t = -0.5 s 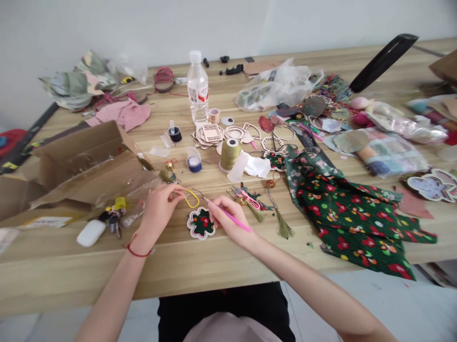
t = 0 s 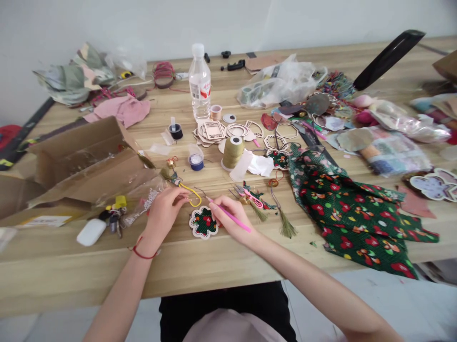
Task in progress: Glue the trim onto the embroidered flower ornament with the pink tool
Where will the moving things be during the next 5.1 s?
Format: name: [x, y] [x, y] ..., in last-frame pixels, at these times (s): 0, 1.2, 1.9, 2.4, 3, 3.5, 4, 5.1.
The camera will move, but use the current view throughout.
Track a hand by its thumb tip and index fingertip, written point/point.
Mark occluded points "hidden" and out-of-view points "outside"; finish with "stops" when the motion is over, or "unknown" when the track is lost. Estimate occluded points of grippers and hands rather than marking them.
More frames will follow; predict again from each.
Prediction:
pink pen-shaped tool: [230, 216] [230, 220] [231, 226] [233, 230] [232, 231] [228, 237] [226, 239] [223, 243]
thin glue applicator stick: [191, 194] [195, 196] [187, 165] [199, 145] [190, 145] [197, 183] [198, 185] [189, 157]
left hand: [187, 198]/[189, 194] [194, 198]/[194, 196] [183, 164]/[185, 165] [197, 146]/[197, 151] [185, 144]/[187, 147] [194, 182]/[196, 182] [195, 185]/[197, 186] [187, 158]/[190, 160]
right hand: [210, 205]/[214, 214] [210, 209]/[215, 219] [209, 215]/[213, 224] [210, 218]/[214, 228] [208, 219]/[214, 230] [203, 226]/[210, 234] [202, 229]/[208, 237] [198, 235]/[204, 239]

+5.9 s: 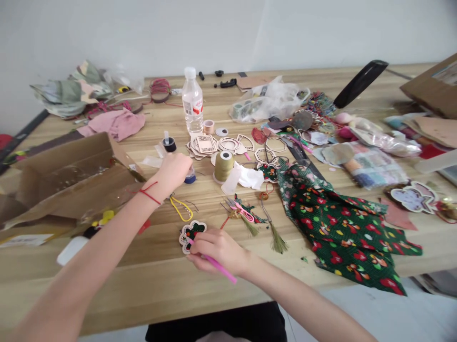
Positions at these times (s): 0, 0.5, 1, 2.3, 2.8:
pink pen-shaped tool: [213, 261] [212, 253] [216, 248] stops
thin glue applicator stick: hidden hidden [186, 174] [187, 208] [187, 207]
left hand: [185, 168]/[187, 172] [187, 168]/[189, 172] [184, 174]/[187, 176] [184, 208]/[187, 208] [185, 209]/[188, 207]
right hand: [187, 254]/[193, 256] [188, 246]/[194, 250] [192, 241]/[200, 247] stops

